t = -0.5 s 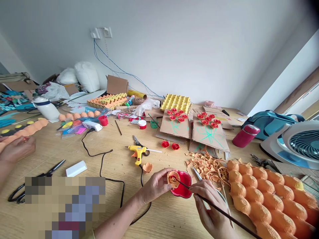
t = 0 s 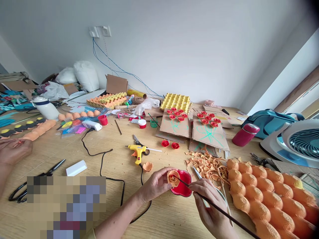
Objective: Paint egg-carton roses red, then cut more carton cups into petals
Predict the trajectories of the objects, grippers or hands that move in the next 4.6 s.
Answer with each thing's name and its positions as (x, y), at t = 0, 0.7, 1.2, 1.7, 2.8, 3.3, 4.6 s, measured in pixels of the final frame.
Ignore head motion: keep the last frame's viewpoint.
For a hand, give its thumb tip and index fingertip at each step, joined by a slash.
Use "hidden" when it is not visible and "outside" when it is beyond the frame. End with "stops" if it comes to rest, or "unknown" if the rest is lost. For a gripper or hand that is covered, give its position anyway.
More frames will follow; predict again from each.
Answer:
long dark paintbrush: (217, 208) (209, 210) (208, 212) (213, 209) (212, 210) (242, 210) (240, 211)
left hand: (175, 187)/(177, 172) (176, 188)/(178, 172) (175, 185)/(177, 170) (175, 188)/(177, 171) (175, 188)/(176, 171) (173, 183)/(170, 169) (173, 184)/(174, 171)
right hand: (196, 194)/(189, 191) (195, 198)/(186, 194) (195, 202)/(185, 198) (196, 197)/(189, 195) (196, 198)/(187, 196) (207, 192)/(202, 192) (205, 194)/(199, 194)

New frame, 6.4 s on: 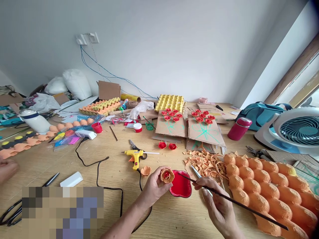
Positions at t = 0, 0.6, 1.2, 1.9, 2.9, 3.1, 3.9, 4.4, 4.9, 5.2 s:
long dark paintbrush: (233, 201) (208, 185) (219, 210) (208, 213) (222, 208) (221, 201) (204, 190) (222, 211) (208, 214) (197, 216)
right hand: (204, 190)/(198, 189) (195, 189)/(194, 193) (196, 196)/(189, 195) (191, 200)/(181, 196) (197, 194)/(190, 193) (197, 194)/(192, 195) (191, 192)/(190, 196) (198, 196)/(191, 194) (188, 198)/(181, 195) (185, 200)/(177, 198)

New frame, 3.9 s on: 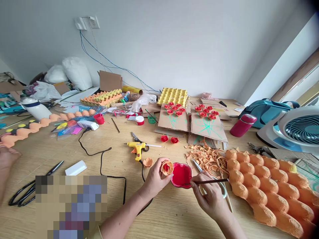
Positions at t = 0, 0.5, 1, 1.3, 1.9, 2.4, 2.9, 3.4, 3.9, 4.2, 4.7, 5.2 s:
long dark paintbrush: (206, 182) (224, 201) (209, 204) (199, 205) (196, 204) (201, 205) (192, 204) (191, 203) (189, 203) (199, 200) (221, 200) (205, 179)
left hand: (170, 174)/(169, 162) (173, 174)/(170, 160) (175, 178)/(171, 164) (177, 178)/(173, 165) (177, 177)/(171, 165) (177, 178)/(171, 166) (172, 177)/(172, 165) (174, 177)/(172, 166) (173, 176)/(171, 164) (173, 176)/(171, 165) (171, 175)/(169, 163) (171, 173)/(168, 161)
right hand: (193, 183)/(192, 187) (200, 187)/(193, 185) (189, 189)/(184, 186) (187, 190)/(179, 188) (188, 191)/(180, 188) (188, 192)/(181, 188) (188, 194)/(178, 192) (188, 198)/(178, 194) (188, 198)/(178, 196) (192, 192)/(182, 189) (198, 185)/(192, 184) (193, 181)/(192, 185)

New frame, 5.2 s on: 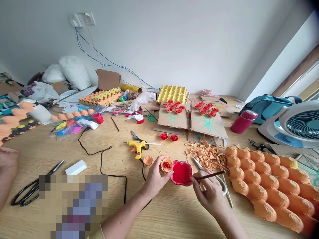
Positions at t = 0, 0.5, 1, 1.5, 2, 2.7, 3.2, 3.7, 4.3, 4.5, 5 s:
long dark paintbrush: (205, 177) (217, 184) (207, 197) (200, 199) (198, 201) (200, 200) (207, 199) (213, 199) (222, 198) (222, 186) (207, 174)
left hand: (171, 171)/(168, 159) (170, 169)/(167, 157) (172, 173)/(171, 160) (172, 175)/(172, 162) (173, 175)/(173, 162) (171, 173)/(171, 160) (170, 174)/(173, 161) (169, 175)/(174, 161) (171, 174)/(172, 162) (172, 173)/(171, 161) (171, 172)/(170, 160)
right hand: (193, 179)/(192, 183) (197, 177)/(193, 178) (192, 185)/(184, 182) (189, 186)/(180, 182) (188, 187)/(180, 184) (189, 187)/(180, 184) (191, 187)/(183, 181) (194, 184)/(186, 180) (197, 182)/(191, 181) (199, 177)/(194, 176) (194, 177)/(193, 182)

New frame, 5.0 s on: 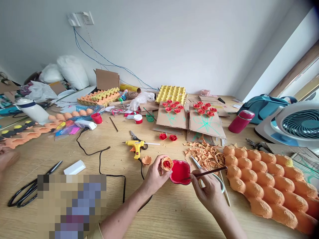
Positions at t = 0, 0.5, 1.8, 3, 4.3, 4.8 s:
orange egg-carton rose with red center: (167, 164) (168, 165) (172, 171) (171, 171) stops
long dark paintbrush: (205, 173) (203, 173) (221, 198) (220, 198) (204, 199) (201, 200)
left hand: (170, 172)/(169, 160) (170, 172)/(169, 160) (172, 175)/(177, 165) (172, 175)/(175, 165) (173, 175)/(171, 163) (174, 175)/(171, 163)
right hand: (192, 176)/(192, 181) (192, 175)/(192, 183) (193, 182)/(189, 183) (193, 181)/(189, 181) (191, 186)/(186, 185) (188, 186)/(182, 184)

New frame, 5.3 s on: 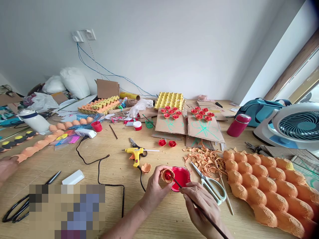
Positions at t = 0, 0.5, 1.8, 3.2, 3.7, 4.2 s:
orange egg-carton rose with red center: (167, 175) (167, 175) (163, 170) (165, 173) stops
long dark paintbrush: (199, 208) (190, 208) (222, 193) (211, 188) (208, 184) (210, 187)
left hand: (173, 181)/(169, 170) (172, 181)/(169, 170) (171, 175)/(165, 165) (168, 177)/(168, 167) (169, 177)/(167, 164) (170, 178)/(167, 165)
right hand: (188, 196)/(182, 192) (185, 202)/(177, 197) (198, 182)/(195, 178) (194, 185)/(191, 189) stops

